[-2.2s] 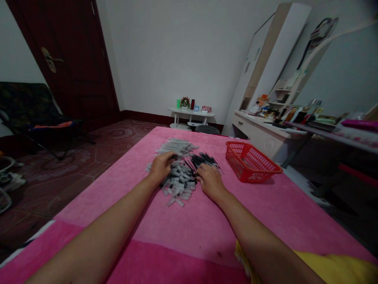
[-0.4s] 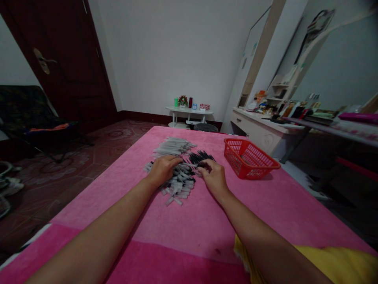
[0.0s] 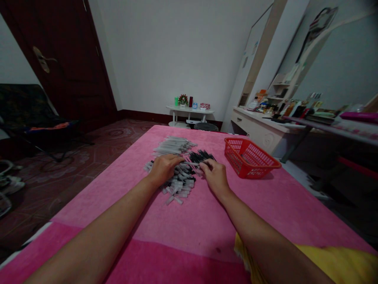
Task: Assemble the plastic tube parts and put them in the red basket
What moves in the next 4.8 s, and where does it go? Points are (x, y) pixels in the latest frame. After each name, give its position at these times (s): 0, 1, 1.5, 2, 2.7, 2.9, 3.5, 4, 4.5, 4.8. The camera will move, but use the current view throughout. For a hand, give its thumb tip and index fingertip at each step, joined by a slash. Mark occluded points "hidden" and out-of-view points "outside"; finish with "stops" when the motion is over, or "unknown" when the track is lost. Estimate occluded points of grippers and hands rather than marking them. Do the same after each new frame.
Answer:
translucent plastic pen barrel: (185, 162) (187, 162) (186, 162) (186, 163) (155, 143) (157, 144) (176, 156) (185, 158) stops
left hand: (174, 164)/(184, 160) (176, 164)/(185, 161) (176, 164)/(185, 160) (172, 165)/(185, 161) (170, 147)/(163, 147) (170, 147)/(168, 147) (180, 152)/(177, 151) (186, 154)/(181, 155) (185, 154)/(180, 155) (188, 155)/(184, 157)
right hand: (201, 163)/(200, 168) (201, 163)/(201, 174) (199, 165)/(199, 170) (198, 163)/(199, 175) (175, 206)/(182, 199) (185, 197)/(188, 196) (197, 168)/(196, 166) (199, 166)/(198, 162) stops

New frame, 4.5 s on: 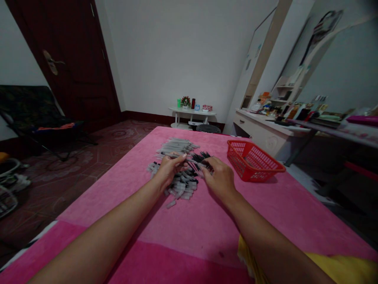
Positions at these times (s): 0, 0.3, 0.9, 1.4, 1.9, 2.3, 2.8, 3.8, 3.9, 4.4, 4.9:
translucent plastic pen barrel: (188, 159) (190, 161) (193, 161) (196, 156) (255, 160) hidden hidden hidden hidden hidden hidden
left hand: (188, 156)/(183, 157) (191, 157)/(187, 159) (194, 160)/(188, 160) (192, 155)/(190, 160) (166, 157)/(168, 156) (167, 161)/(170, 160) (167, 163)/(170, 161) (167, 158)/(171, 156) (169, 160)/(172, 157) (167, 161)/(170, 157) (171, 164)/(171, 160)
right hand: (203, 167)/(202, 164) (202, 166)/(201, 164) (204, 167)/(202, 166) (210, 161)/(212, 167) (253, 159)/(259, 163) (247, 159)/(256, 167) (212, 166)/(211, 165) (209, 172)/(208, 171) stops

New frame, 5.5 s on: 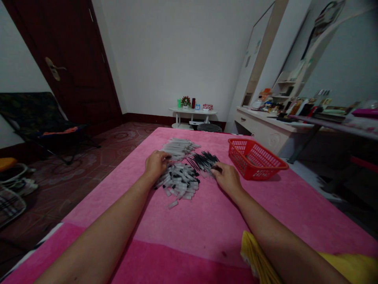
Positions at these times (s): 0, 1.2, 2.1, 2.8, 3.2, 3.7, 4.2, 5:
translucent plastic pen barrel: (168, 159) (176, 157) (188, 162) stops
left hand: (168, 160)/(170, 156) (176, 158)/(178, 155) (183, 164)/(186, 162) (184, 165)/(188, 164) (185, 165)/(189, 164) (186, 166)/(189, 165) (185, 167)/(190, 165) (184, 164)/(188, 162)
right hand: (213, 170)/(212, 170) (197, 174)/(197, 170) (204, 167)/(203, 164) (206, 168)/(203, 166) (205, 165)/(205, 170) (205, 166)/(205, 171) (205, 166)/(206, 171) (202, 166)/(204, 172)

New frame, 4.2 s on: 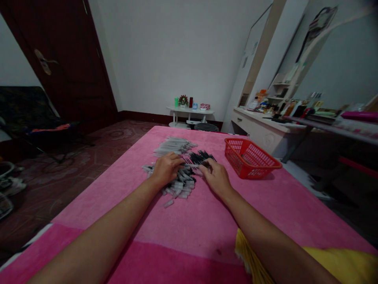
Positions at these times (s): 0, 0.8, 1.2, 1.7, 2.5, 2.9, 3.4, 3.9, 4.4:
translucent plastic pen barrel: (187, 164) (187, 162) (163, 140) (165, 147) (182, 156) (188, 160) (192, 163) (193, 161) (248, 149)
left hand: (181, 165)/(186, 164) (181, 163)/(184, 161) (174, 149)/(170, 146) (174, 147)/(172, 147) (185, 152)/(181, 153) (189, 155)/(181, 154) (194, 160)/(188, 157) (191, 156)/(185, 155) (165, 158)/(168, 156)
right hand: (201, 165)/(202, 170) (198, 165)/(200, 171) (183, 200)/(183, 192) (189, 188)/(188, 187) (197, 167)/(197, 166) (201, 167)/(199, 168) (200, 169)/(200, 172) (200, 167)/(200, 167) (249, 150)/(254, 153)

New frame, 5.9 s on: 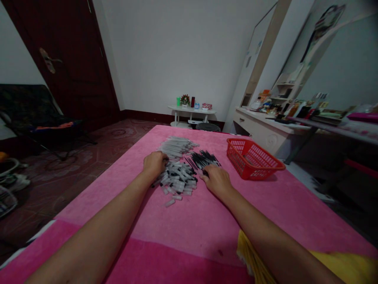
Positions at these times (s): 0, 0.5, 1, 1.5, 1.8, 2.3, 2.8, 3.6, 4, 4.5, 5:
translucent plastic pen barrel: hidden hidden hidden hidden (174, 155) (173, 155) (182, 160) (192, 167) (192, 167) (194, 168) (195, 169)
left hand: (166, 161)/(168, 160) (168, 158)/(170, 156) (168, 158)/(171, 156) (176, 160)/(178, 159) (179, 157)/(181, 154) (176, 155)/(177, 152) (183, 164)/(187, 162) (188, 169)/(192, 167) stops
right hand: (202, 176)/(204, 174) (208, 172)/(207, 172) (209, 171)/(208, 170) (209, 169)/(207, 168) (201, 169)/(200, 166) (199, 180)/(195, 177) (203, 167)/(203, 169) (203, 171)/(201, 168) (202, 171)/(200, 169) (202, 168)/(203, 171) (203, 168)/(204, 177)

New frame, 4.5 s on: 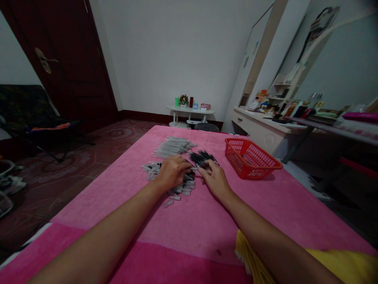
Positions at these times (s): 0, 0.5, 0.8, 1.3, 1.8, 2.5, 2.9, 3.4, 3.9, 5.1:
translucent plastic pen barrel: (193, 168) (194, 169) (194, 169) (193, 169) (171, 144) (169, 152) (172, 153) (183, 158) (190, 160) (249, 144)
left hand: (189, 170)/(193, 168) (189, 169)/(193, 168) (189, 170)/(193, 169) (189, 171)/(193, 169) (177, 150)/(176, 147) (171, 149)/(170, 148) (173, 148)/(172, 149) (179, 150)/(177, 151) (186, 154)/(180, 154) (171, 154)/(171, 155)
right hand: (200, 168)/(201, 171) (201, 168)/(202, 177) (201, 167)/(203, 177) (200, 170)/(201, 174) (203, 163)/(201, 173) (193, 183)/(192, 178) (193, 187)/(192, 181) (199, 170)/(200, 167) (202, 169)/(202, 166) (253, 148)/(259, 149)

